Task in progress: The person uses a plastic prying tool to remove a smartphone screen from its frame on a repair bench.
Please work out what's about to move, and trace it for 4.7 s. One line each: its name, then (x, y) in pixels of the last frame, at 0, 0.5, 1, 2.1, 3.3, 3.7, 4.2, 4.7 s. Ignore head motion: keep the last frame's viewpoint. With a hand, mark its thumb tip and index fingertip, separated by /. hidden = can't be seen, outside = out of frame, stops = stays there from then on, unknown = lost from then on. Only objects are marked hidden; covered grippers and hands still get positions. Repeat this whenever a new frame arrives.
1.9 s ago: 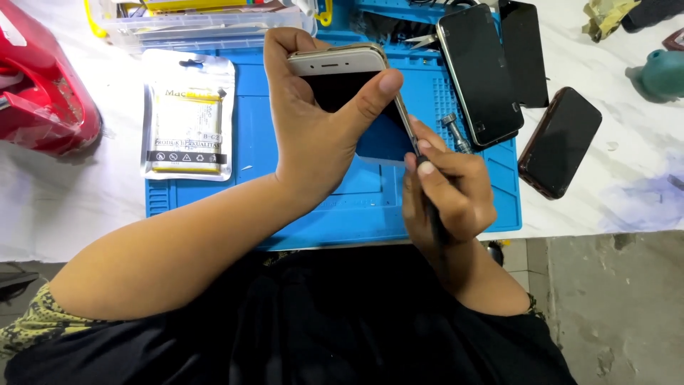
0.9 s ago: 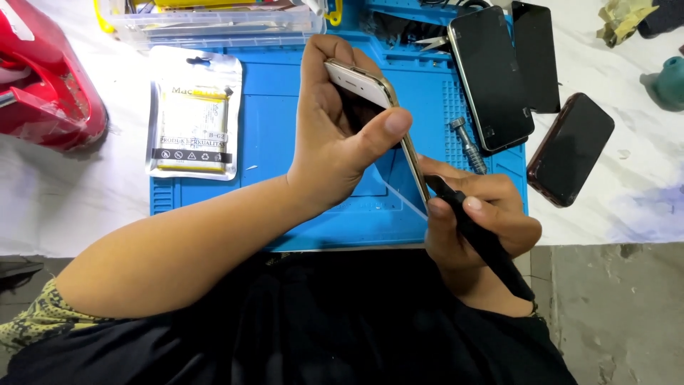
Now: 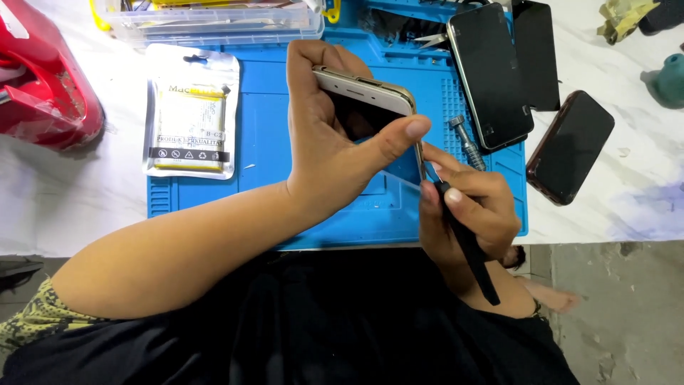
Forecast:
white and gold smartphone: (379, 128) (389, 143) (377, 139) (368, 130) (368, 136) (371, 137) (374, 142) (378, 141)
black plastic prying tool: (464, 235) (487, 215) (488, 230) (455, 252) (459, 250) (476, 246) (465, 248) (434, 258)
left hand: (420, 125)/(347, 67) (415, 121)/(363, 82) (401, 114)/(354, 79) (385, 100)/(345, 77) (388, 108)/(349, 72) (387, 106)/(356, 73) (393, 117)/(354, 90) (404, 119)/(351, 88)
right hand: (426, 188)/(453, 193) (440, 177)/(484, 178) (445, 204)/(480, 198) (421, 217)/(448, 221) (415, 221)/(444, 219) (439, 226)/(468, 213) (421, 222)/(455, 217) (412, 210)/(422, 226)

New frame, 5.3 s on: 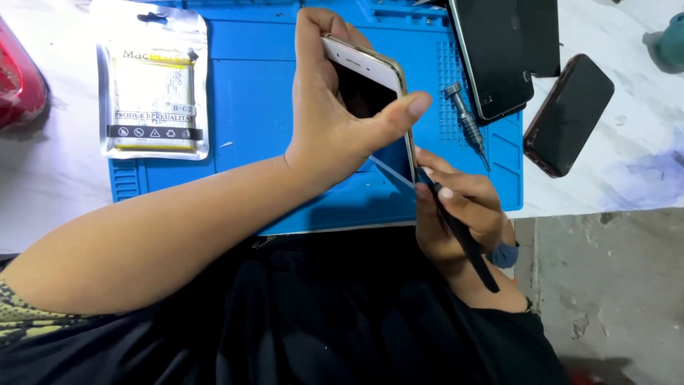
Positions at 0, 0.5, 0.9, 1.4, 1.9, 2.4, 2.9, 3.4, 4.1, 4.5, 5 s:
white and gold smartphone: (377, 111) (370, 106) (369, 104) (367, 104) (369, 106) (371, 112) (376, 120) (381, 126) (392, 139) stops
black plastic prying tool: (460, 231) (457, 224) (461, 200) (439, 199) (477, 171) (468, 199) (433, 238) (429, 240) (488, 227) (482, 230) (480, 230)
left hand: (422, 105)/(354, 38) (404, 84)/(340, 43) (379, 65)/(336, 45) (370, 58)/(339, 54) (372, 60)/(340, 51) (373, 63)/(349, 50) (395, 80)/(375, 51) (397, 86)/(372, 75) (413, 93)/(395, 80) stops
right hand: (419, 190)/(455, 195) (416, 177)/(454, 187) (419, 156)/(458, 164) (405, 145)/(434, 155) (422, 143)/(457, 141) (418, 164)/(457, 166) (403, 193)/(422, 205) (411, 192)/(417, 209) (447, 205)/(485, 196) (440, 210)/(474, 202) (441, 206)/(468, 202)

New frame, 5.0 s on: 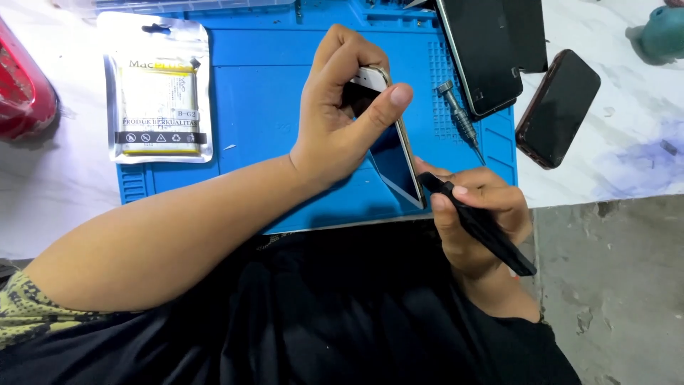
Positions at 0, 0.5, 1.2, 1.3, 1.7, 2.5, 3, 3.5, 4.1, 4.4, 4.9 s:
white and gold smartphone: (386, 136) (391, 130) (392, 129) (390, 129) (390, 123) (389, 130) (380, 125) (377, 113) (378, 112) (381, 108) (384, 112)
black plastic prying tool: (478, 224) (455, 235) (478, 217) (479, 215) (440, 226) (476, 217) (481, 240) (486, 233) (479, 238) (451, 247) (488, 230)
left hand: (406, 90)/(387, 79) (414, 92)/(390, 77) (417, 92)/(389, 77) (414, 94)/(384, 80) (407, 86)/(380, 72) (401, 80)/(380, 74) (381, 62)/(368, 65) (368, 44)/(364, 54) (368, 44)/(362, 57) (368, 43)/(361, 54) (377, 54)/(364, 50)
right hand: (439, 202)/(466, 197) (425, 194)/(446, 205) (439, 188)/(475, 185) (440, 185)/(472, 182) (418, 184)/(431, 197) (432, 194)/(467, 185) (444, 219)/(472, 212) (443, 214)/(475, 203) (436, 211)/(467, 205) (427, 199)/(448, 213) (444, 200)/(469, 198)

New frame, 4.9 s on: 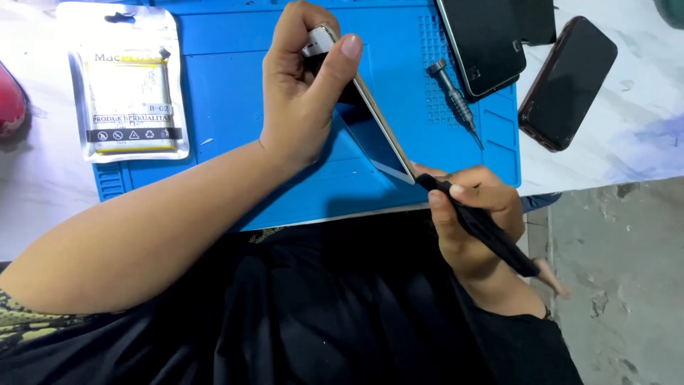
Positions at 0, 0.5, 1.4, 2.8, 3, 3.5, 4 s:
black plastic prying tool: (479, 225) (450, 238) (459, 226) (419, 209) (419, 210) (421, 195) (465, 189)
left hand: (350, 47)/(339, 43) (355, 53)/(337, 47) (367, 65)/(343, 61) (366, 66)/(342, 59) (366, 65)/(341, 60) (355, 53)/(334, 48) (354, 52)/(334, 47)
right hand: (434, 195)/(458, 192) (416, 197)/(435, 211) (424, 195)/(454, 189) (408, 180)/(415, 164) (412, 182)/(417, 161) (403, 176)/(410, 150) (420, 153)/(453, 153)

